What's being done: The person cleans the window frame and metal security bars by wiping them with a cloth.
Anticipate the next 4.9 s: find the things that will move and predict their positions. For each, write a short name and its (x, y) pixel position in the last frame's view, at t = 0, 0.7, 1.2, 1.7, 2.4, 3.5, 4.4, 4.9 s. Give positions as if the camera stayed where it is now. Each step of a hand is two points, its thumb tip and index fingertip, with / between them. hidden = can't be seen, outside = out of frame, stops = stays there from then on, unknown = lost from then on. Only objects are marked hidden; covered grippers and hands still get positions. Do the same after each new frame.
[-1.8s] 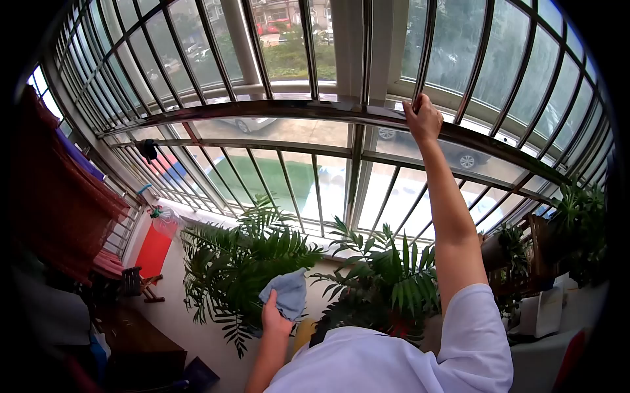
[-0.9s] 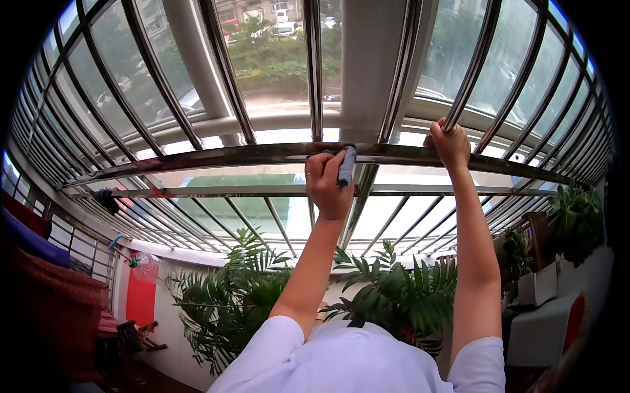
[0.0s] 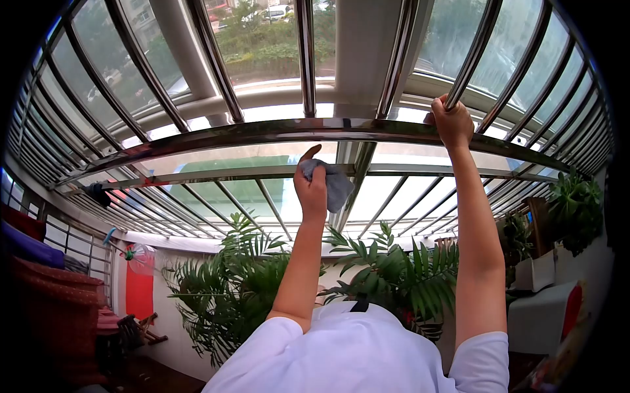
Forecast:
blue-grey cleaning cloth: (330, 183) (302, 155) (300, 151) (287, 130) (277, 93) (368, 115) (326, 117) (316, 26)
left hand: (322, 166)/(321, 150) (305, 140)/(296, 138) (304, 134)/(297, 134) (282, 128)/(261, 115) (267, 95)/(269, 76) (378, 134)/(392, 120) (326, 133)/(334, 121) (328, 33)/(294, 3)
right hand: (437, 101)/(435, 108) (437, 101)/(436, 107) (438, 100)/(437, 107) (438, 100)/(438, 104) (438, 101)/(439, 109) (441, 102)/(446, 115) stops

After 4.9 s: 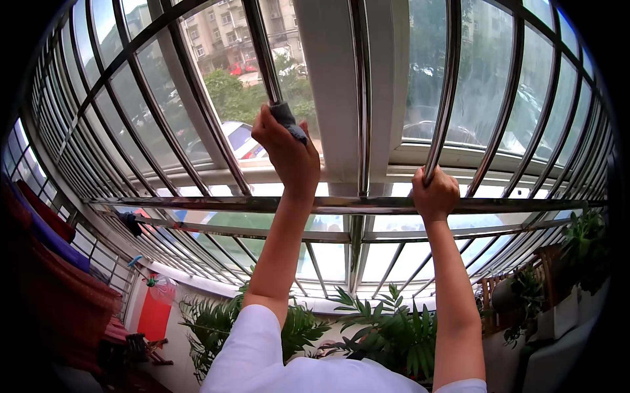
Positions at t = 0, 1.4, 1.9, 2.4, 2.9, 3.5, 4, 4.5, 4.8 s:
blue-grey cleaning cloth: (286, 120) (395, 175) (334, 212) (223, 207) (188, 205) (151, 208) (145, 212) (193, 226) (229, 226)
left hand: (301, 123)/(263, 105) (394, 200)/(406, 180) (331, 224)/(334, 213) (234, 210)/(225, 197) (198, 201)/(187, 200) (164, 196)/(154, 199) (157, 207)/(147, 202) (209, 232)/(203, 220) (241, 241)/(241, 225)
right hand: (422, 168)/(429, 181) (419, 168)/(428, 176) (420, 170)/(426, 174) (422, 170)/(439, 157) (244, 182)/(240, 151) (245, 187)/(246, 181) stops

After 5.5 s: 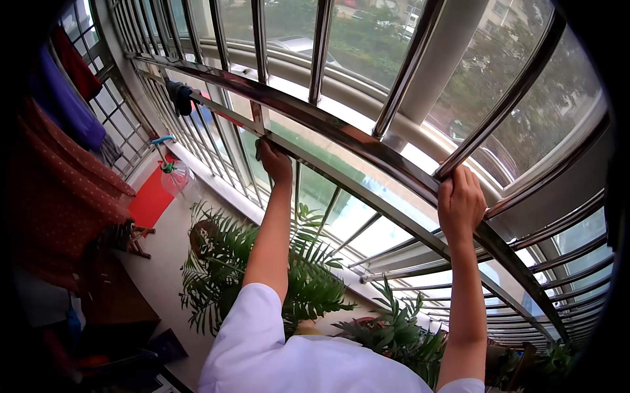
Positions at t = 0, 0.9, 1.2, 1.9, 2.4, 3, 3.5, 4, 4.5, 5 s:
blue-grey cleaning cloth: (263, 147) (247, 136) (258, 131) (262, 132) (353, 243) (463, 300) (474, 260) (461, 263) (491, 263) (522, 288)
left hand: (274, 145)/(262, 135) (264, 143)/(256, 126) (272, 150)/(271, 128) (277, 144)/(275, 129) (351, 235)/(359, 222) (521, 269)/(533, 245) (547, 248)/(539, 243) (534, 227)/(547, 217) (535, 219)/(553, 218) (543, 229)/(554, 218)
right hand: (450, 179)/(452, 172) (448, 177)/(450, 169) (450, 178)/(452, 169) (448, 180)/(450, 175) (385, 286)/(397, 264) (465, 302)/(471, 295) (470, 262)/(484, 259) (458, 262)/(473, 261) (479, 268)/(488, 261) (517, 287)/(530, 283)

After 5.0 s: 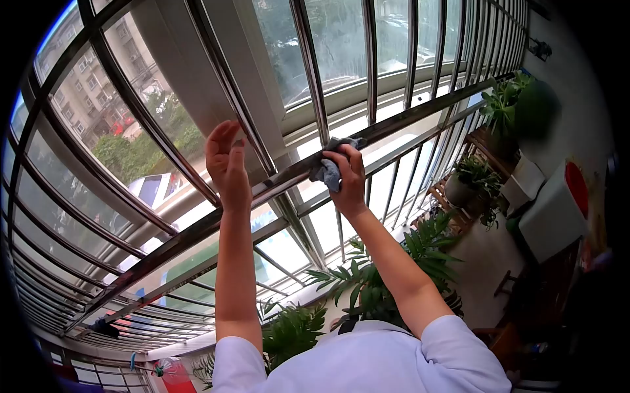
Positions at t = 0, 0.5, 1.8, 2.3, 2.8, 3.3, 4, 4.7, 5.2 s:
blue-grey cleaning cloth: (333, 165) (329, 125) (366, 128) (282, 71) (310, 110) (335, 142) (386, 217) (401, 202) (421, 124)
left hand: (240, 144)/(232, 125) (259, 122)/(261, 114) (243, 137)/(233, 132) (263, 126)/(252, 120) (263, 129)/(253, 121) (261, 130)/(251, 122) (363, 192)/(388, 173) (402, 177)/(419, 189) (391, 106)/(369, 94)
right hand: (331, 170)/(328, 155) (330, 119)/(326, 118) (359, 143)/(370, 112) (284, 79)/(276, 62) (325, 112)/(315, 108) (316, 103)/(318, 97) (366, 217)/(362, 208) (384, 203)/(380, 190) (414, 131)/(426, 122)

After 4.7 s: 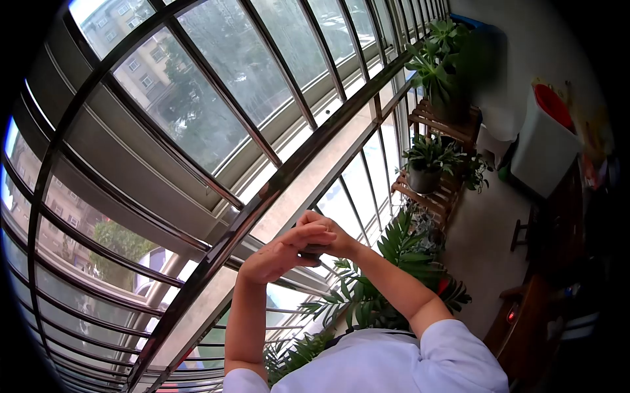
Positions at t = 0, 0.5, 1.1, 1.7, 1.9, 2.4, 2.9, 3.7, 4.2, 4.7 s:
blue-grey cleaning cloth: (311, 248) (333, 142) (329, 202) (338, 189) (343, 198) (320, 215) (326, 196) (371, 134) (376, 118) (375, 97)
left hand: (281, 237)/(323, 229) (279, 149)/(256, 148) (292, 156)/(275, 169) stops
right hand: (302, 249)/(298, 237) (328, 153)/(338, 137) (331, 206)/(333, 189) (339, 192)/(343, 173) (345, 203)/(347, 188) (319, 218)/(323, 202) (326, 203)/(328, 184) (369, 132)/(374, 126) (369, 116)/(375, 111) (364, 101)/(389, 87)

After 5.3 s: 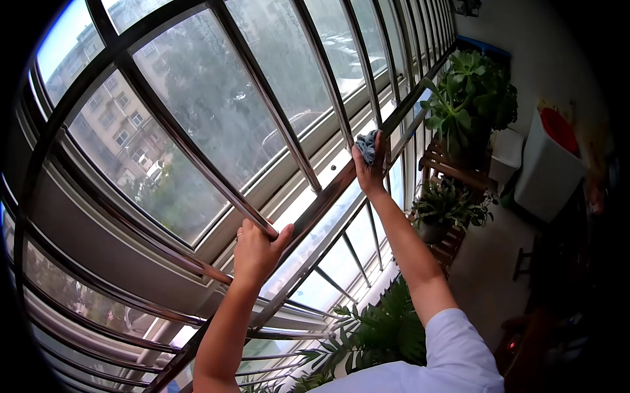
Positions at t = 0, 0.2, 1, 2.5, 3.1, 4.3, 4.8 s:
blue-grey cleaning cloth: (367, 146) (378, 130) (265, 272) (102, 351) (55, 329) (93, 353) (116, 355)
left hand: (290, 230)/(271, 239) (292, 229)/(271, 237) (306, 342)/(287, 334) (112, 345)/(96, 352) (68, 325)/(51, 327) (105, 359)/(88, 353) (133, 356)/(112, 356)
right hand: (352, 151)/(380, 132) (366, 129)/(386, 117) (257, 267)/(252, 250) (106, 278)/(102, 256) (104, 284)/(94, 265) (98, 333)/(106, 328) (102, 335)/(108, 331)

